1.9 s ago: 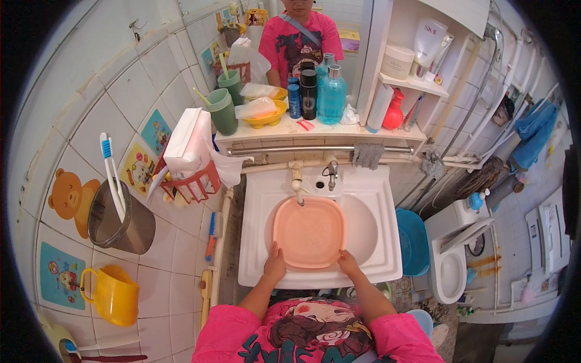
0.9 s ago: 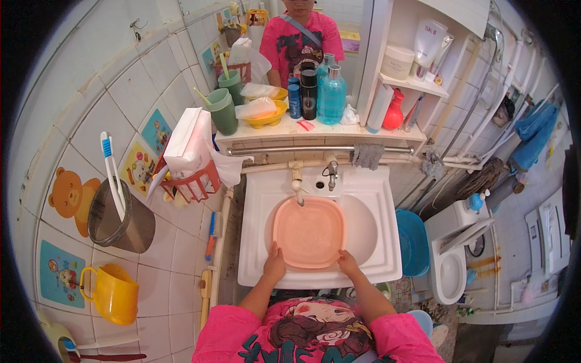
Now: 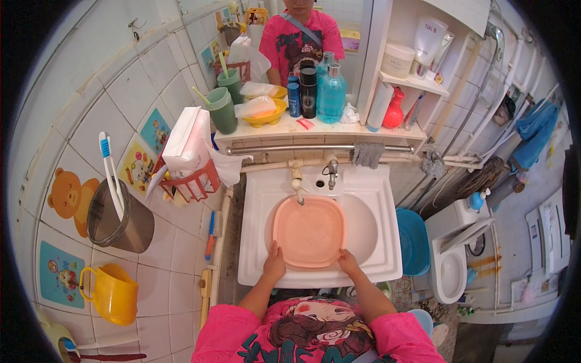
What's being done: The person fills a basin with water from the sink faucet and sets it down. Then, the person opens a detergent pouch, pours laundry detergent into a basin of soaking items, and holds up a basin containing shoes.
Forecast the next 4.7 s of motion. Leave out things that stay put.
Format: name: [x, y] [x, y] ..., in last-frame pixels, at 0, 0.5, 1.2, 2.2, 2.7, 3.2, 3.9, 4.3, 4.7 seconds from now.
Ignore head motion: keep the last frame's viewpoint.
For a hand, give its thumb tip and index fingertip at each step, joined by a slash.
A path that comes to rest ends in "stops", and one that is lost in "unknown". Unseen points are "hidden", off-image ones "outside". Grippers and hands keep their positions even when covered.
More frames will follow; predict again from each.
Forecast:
left hand: [280, 256]/[278, 245] [281, 259]/[279, 246] [281, 260]/[279, 246] [281, 257]/[280, 247] [288, 255]/[280, 241] [298, 209]/[292, 192] [294, 206]/[292, 185] [290, 206]/[291, 184] [288, 207]/[290, 183]
right hand: [339, 257]/[339, 249] [338, 258]/[339, 249] [339, 258]/[338, 250] [339, 258]/[338, 251] [337, 258]/[339, 250] [318, 218]/[322, 204] [308, 205]/[306, 187] [300, 214]/[303, 191] [292, 217]/[299, 192]

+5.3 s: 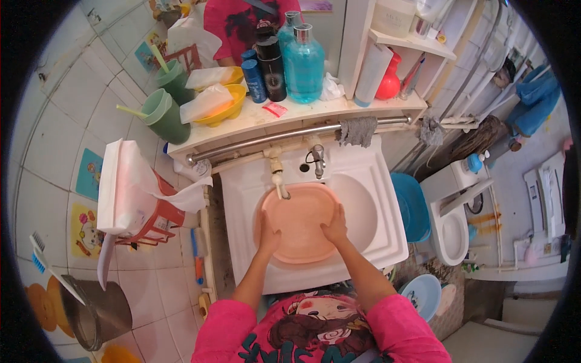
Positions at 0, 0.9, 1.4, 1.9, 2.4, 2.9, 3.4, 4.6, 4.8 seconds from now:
peach plastic basin: [300, 223] [305, 224] [335, 227] [399, 241] [438, 284] [423, 304] [404, 305] [406, 306] [409, 305]
left hand: [278, 230]/[264, 210] [270, 238]/[269, 228] [290, 236]/[291, 227] [353, 237]/[355, 225] [412, 267]/[414, 259] [413, 285]/[416, 279] [397, 285]/[398, 282] [408, 286]/[408, 284] [413, 285]/[414, 281]
right hand: [321, 225]/[336, 204] [346, 233]/[345, 224] [371, 239]/[373, 228] [420, 264]/[424, 252] [438, 310]/[442, 303] [411, 328]/[416, 324] [390, 328]/[395, 325] stops

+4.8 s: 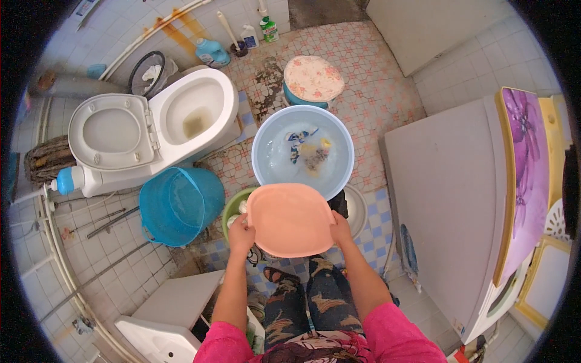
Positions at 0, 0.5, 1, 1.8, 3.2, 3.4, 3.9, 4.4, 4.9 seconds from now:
peach plastic basin: [290, 220] [288, 217] [284, 219] [277, 236] outside outside outside [206, 362] outside
left hand: [251, 227]/[247, 216] [250, 210]/[246, 203] [249, 201]/[243, 198] [234, 261]/[231, 250] outside outside outside outside outside
right hand: [332, 224]/[333, 211] [329, 224]/[324, 217] [325, 227]/[321, 226] [332, 232]/[329, 213] [170, 357]/[155, 349] [176, 357]/[164, 349] [190, 346]/[180, 342] [198, 343]/[185, 331] outside

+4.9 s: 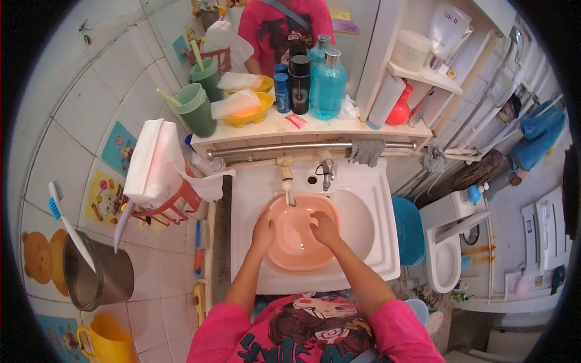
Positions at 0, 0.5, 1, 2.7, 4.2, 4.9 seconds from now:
left hand: [272, 220]/[268, 209] [280, 185]/[285, 179] [280, 189]/[282, 182] [284, 192]/[281, 182] [299, 191]/[282, 180] [295, 189]/[281, 179]
right hand: [311, 227]/[314, 212] [292, 200]/[294, 181] [295, 198]/[291, 182] [299, 202]/[299, 185] [335, 252]/[346, 235] [337, 251]/[346, 234]

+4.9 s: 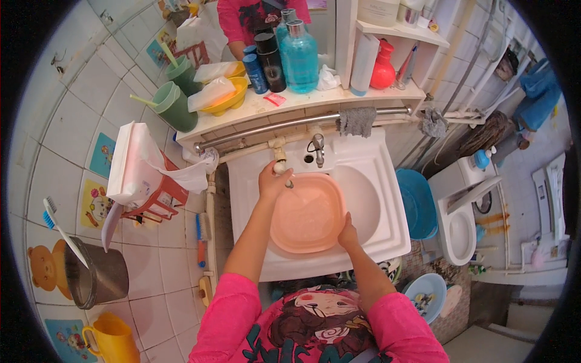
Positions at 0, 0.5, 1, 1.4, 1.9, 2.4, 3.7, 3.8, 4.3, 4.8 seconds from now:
right hand: [344, 230]/[350, 212] [343, 231]/[351, 212] [345, 230]/[346, 225] stops

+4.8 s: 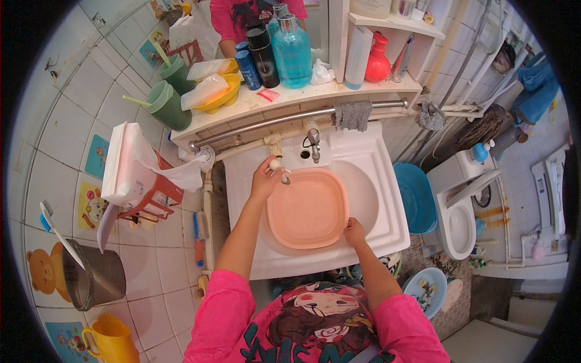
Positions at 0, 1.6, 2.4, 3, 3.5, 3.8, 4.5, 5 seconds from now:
left hand: [283, 167]/[275, 156] [283, 169]/[274, 158] [284, 169]/[274, 157] [282, 168]/[274, 157] [282, 168]/[274, 157] [283, 166]/[274, 156] [296, 169]/[275, 157] [293, 171]/[272, 158]
right hand: [347, 227]/[347, 220] [346, 228]/[346, 219] [347, 227]/[347, 220] [346, 223]/[348, 219] [342, 215]/[351, 198] [348, 217]/[351, 203] stops

